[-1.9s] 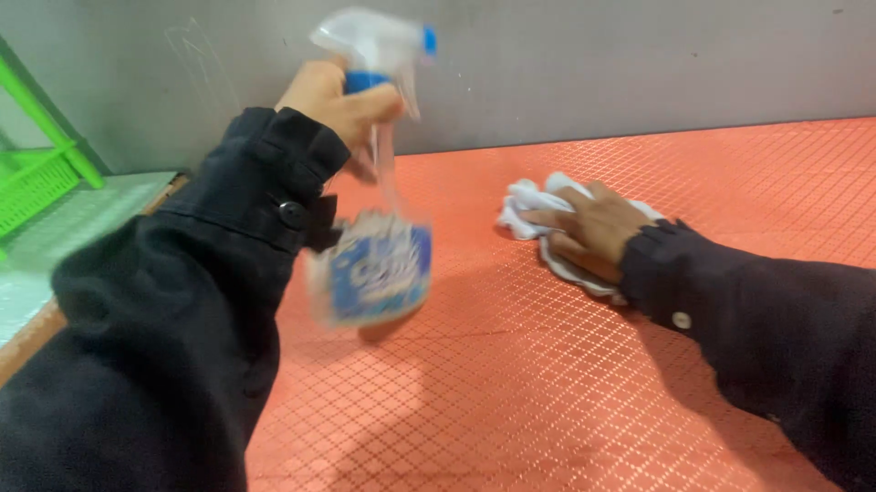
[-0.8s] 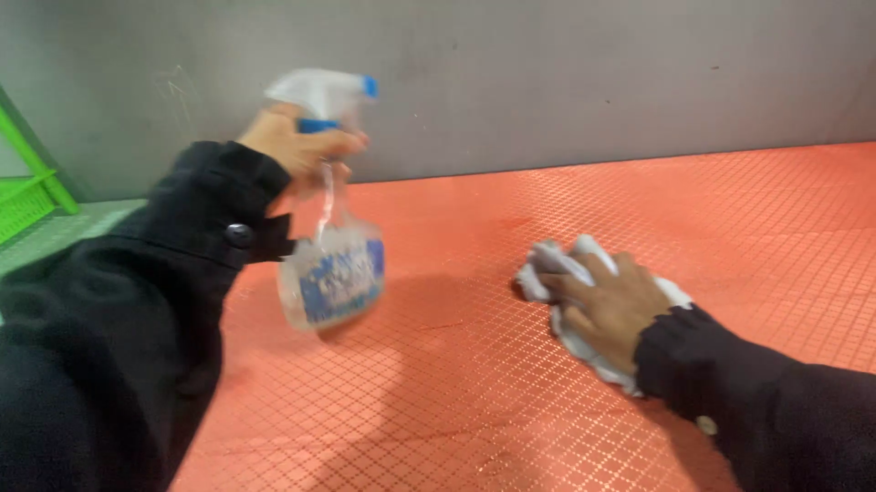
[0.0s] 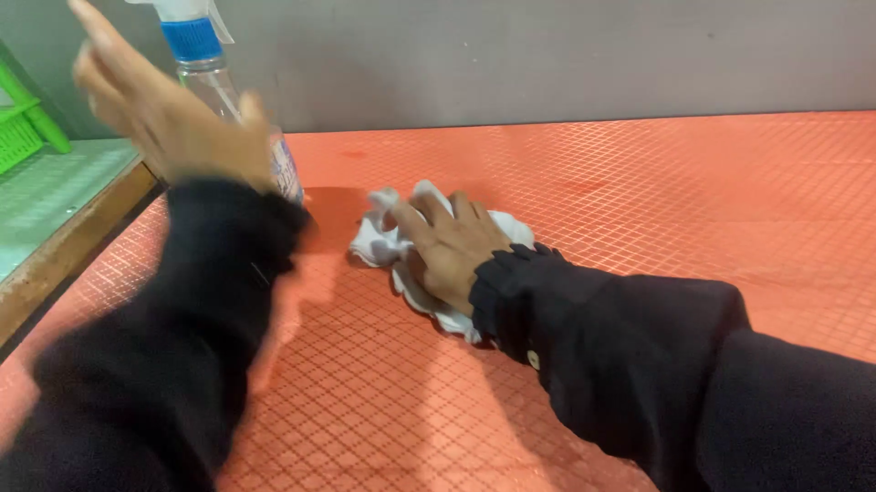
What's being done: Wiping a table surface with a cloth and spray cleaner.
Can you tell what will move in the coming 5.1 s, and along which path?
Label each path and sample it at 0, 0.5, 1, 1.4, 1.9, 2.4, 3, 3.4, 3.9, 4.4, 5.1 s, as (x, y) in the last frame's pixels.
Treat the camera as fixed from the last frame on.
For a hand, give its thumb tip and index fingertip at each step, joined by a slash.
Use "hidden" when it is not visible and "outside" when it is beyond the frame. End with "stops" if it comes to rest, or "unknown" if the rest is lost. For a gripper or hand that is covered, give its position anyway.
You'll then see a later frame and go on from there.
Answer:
white cloth: (431, 253) (542, 205) (500, 191) (472, 174) (676, 132) (576, 187) (430, 217) (689, 203) (623, 246) (402, 301) (750, 271)
left hand: (290, 135)/(274, 109) (348, 234)/(343, 218) (371, 226)/(357, 209) (369, 221)/(350, 194) (343, 213)/(325, 189) (349, 223)/(326, 196) (347, 227)/(336, 208) (366, 243)/(340, 214) (363, 295)/(332, 255) (330, 316)/(309, 284) (279, 342)/(256, 309)
right hand: (409, 258)/(392, 223) (526, 216)/(525, 199) (481, 198)/(476, 184) (454, 188)/(444, 171) (654, 156)/(648, 143) (546, 195)/(553, 172) (398, 237)/(394, 209) (676, 246)/(647, 215) (581, 256)/(583, 224) (379, 333)/(369, 286) (708, 291)/(712, 246)

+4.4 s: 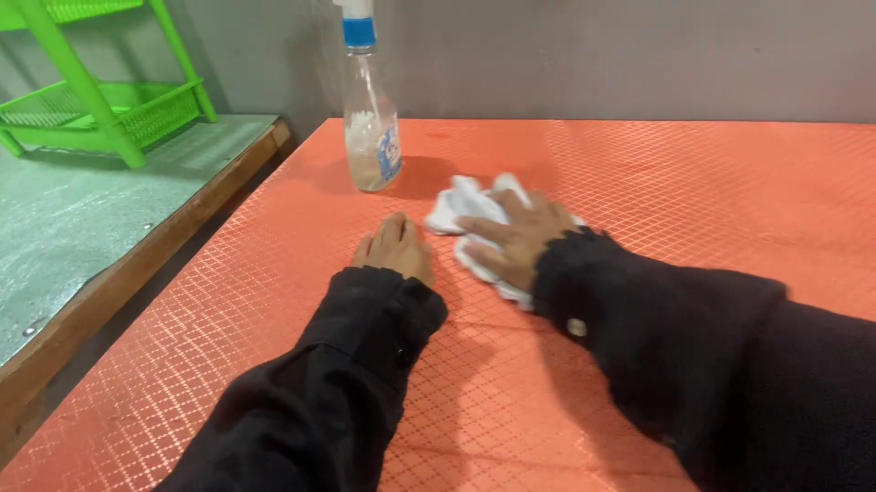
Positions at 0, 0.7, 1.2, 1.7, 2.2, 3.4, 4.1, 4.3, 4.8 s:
white cloth: (493, 232) (826, 244) (552, 256) (582, 324) outside outside (761, 305) (727, 265) (706, 199)
left hand: (427, 248)/(412, 223) (387, 263)/(370, 238) (364, 289)/(349, 255) (324, 318)/(316, 308) (312, 340)/(295, 312) (361, 362)/(328, 319) (532, 295)/(502, 252) (554, 272)/(522, 231) (594, 221)/(564, 189)
right hand: (474, 253)/(466, 221) (779, 260)/(788, 222) (508, 269)/(519, 235) (551, 355)/(533, 297) outside/(851, 397) outside/(795, 443) (723, 317)/(703, 267) (694, 277)/(681, 235) (673, 210)/(671, 182)

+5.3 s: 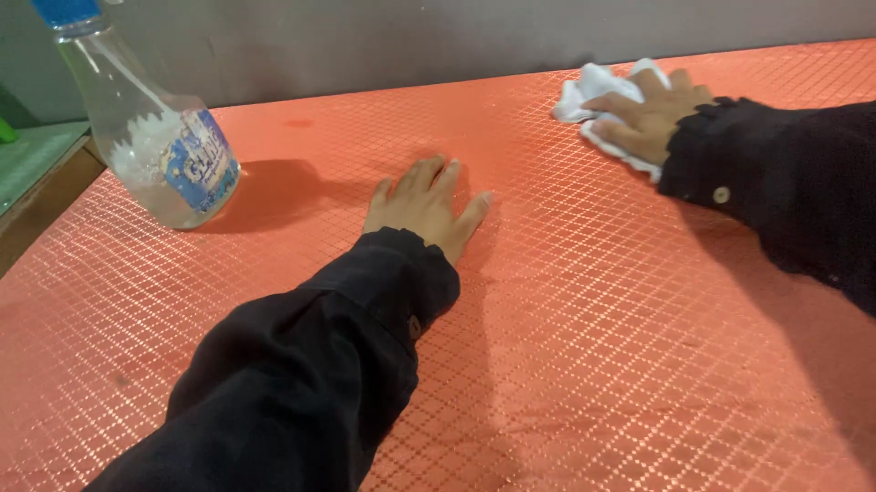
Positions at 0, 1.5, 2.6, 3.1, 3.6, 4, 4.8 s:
white cloth: (623, 112) (802, 161) outside outside outside outside outside
left hand: (488, 198)/(450, 159) (441, 243)/(413, 197) (418, 428)/(379, 355) outside/(357, 430) outside outside outside
right hand: (612, 145)/(596, 123) (691, 209)/(680, 169) (826, 371)/(773, 315) outside outside outside outside

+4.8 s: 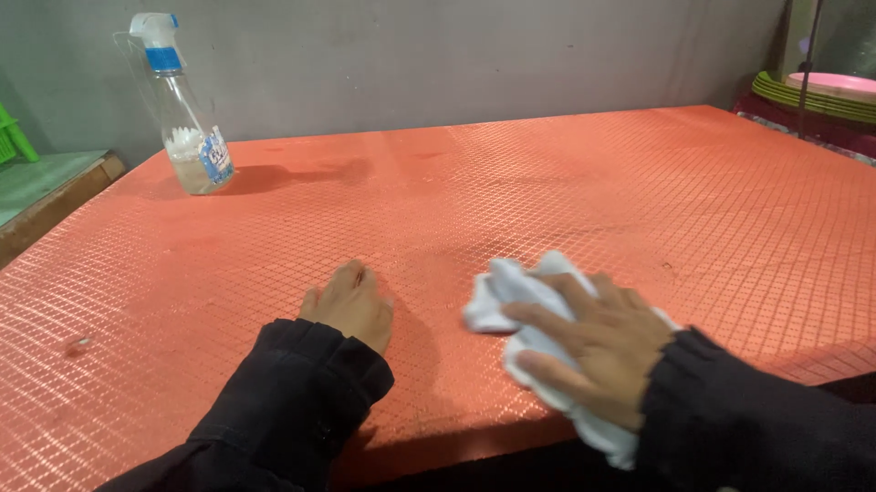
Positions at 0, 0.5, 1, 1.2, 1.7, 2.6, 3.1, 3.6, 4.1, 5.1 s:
white cloth: (561, 335) (598, 262) (544, 202) (527, 178) (499, 142) (565, 109) (504, 158) (575, 161) (531, 189) (650, 207)
left hand: (389, 301)/(363, 269) (430, 273)/(407, 243) (451, 226)/(432, 201) (454, 206)/(436, 181) (456, 171)/(441, 154) (416, 153)/(399, 138) (428, 179)/(413, 164) (430, 198)/(410, 178) (428, 212)/(410, 194) (460, 225)/(438, 206)
right hand: (528, 361)/(508, 306) (569, 278)/(559, 242) (523, 213)/(522, 190) (507, 189)/(508, 168) (483, 155)/(483, 136) (507, 149)/(501, 133) (481, 164)/(490, 141) (567, 186)/(554, 172) (507, 197)/(508, 172) (632, 235)/(619, 213)

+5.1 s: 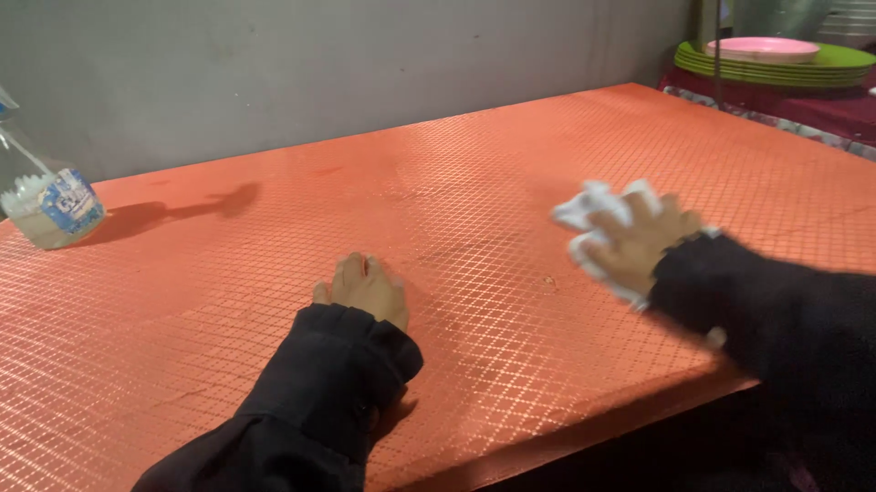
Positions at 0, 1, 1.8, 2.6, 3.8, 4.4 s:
white cloth: (619, 236) (688, 280) (594, 210) (503, 163) (450, 181) (487, 158)
left hand: (397, 282)/(369, 259) (446, 264)/(416, 247) (487, 217)/(463, 195) (476, 187)/(454, 162) (376, 207)/(353, 190) (332, 211)/(305, 197)
right hand: (603, 273)/(584, 245) (669, 309)/(648, 281) (570, 221)/(563, 196) (486, 175)/(477, 157) (426, 190)/(431, 171) (464, 174)/(460, 145)

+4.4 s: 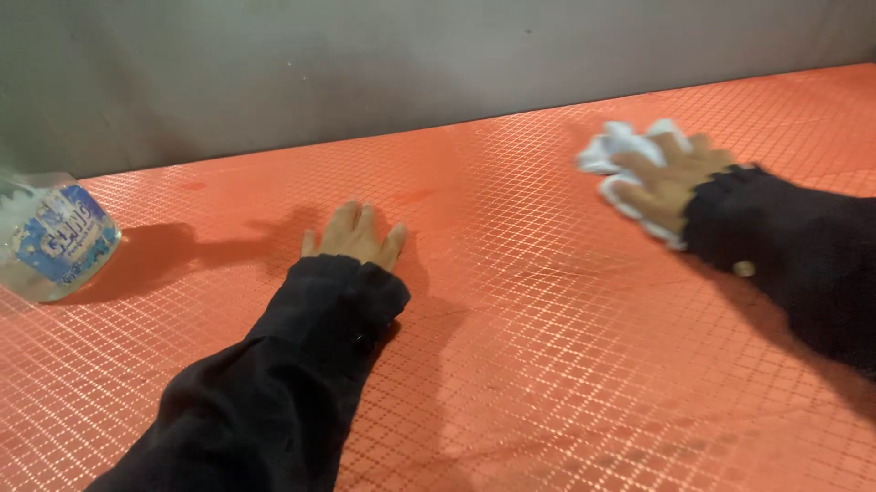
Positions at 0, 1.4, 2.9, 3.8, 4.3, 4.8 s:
white cloth: (643, 178) (850, 237) outside outside outside (631, 388)
left hand: (402, 230)/(366, 203) (381, 318)/(341, 281) outside/(344, 426) outside/(351, 435) (444, 455)/(390, 380) (470, 353)/(426, 302)
right hand: (603, 200)/(597, 152) (832, 278)/(799, 245) outside/(748, 422) outside outside (573, 412)/(567, 330)

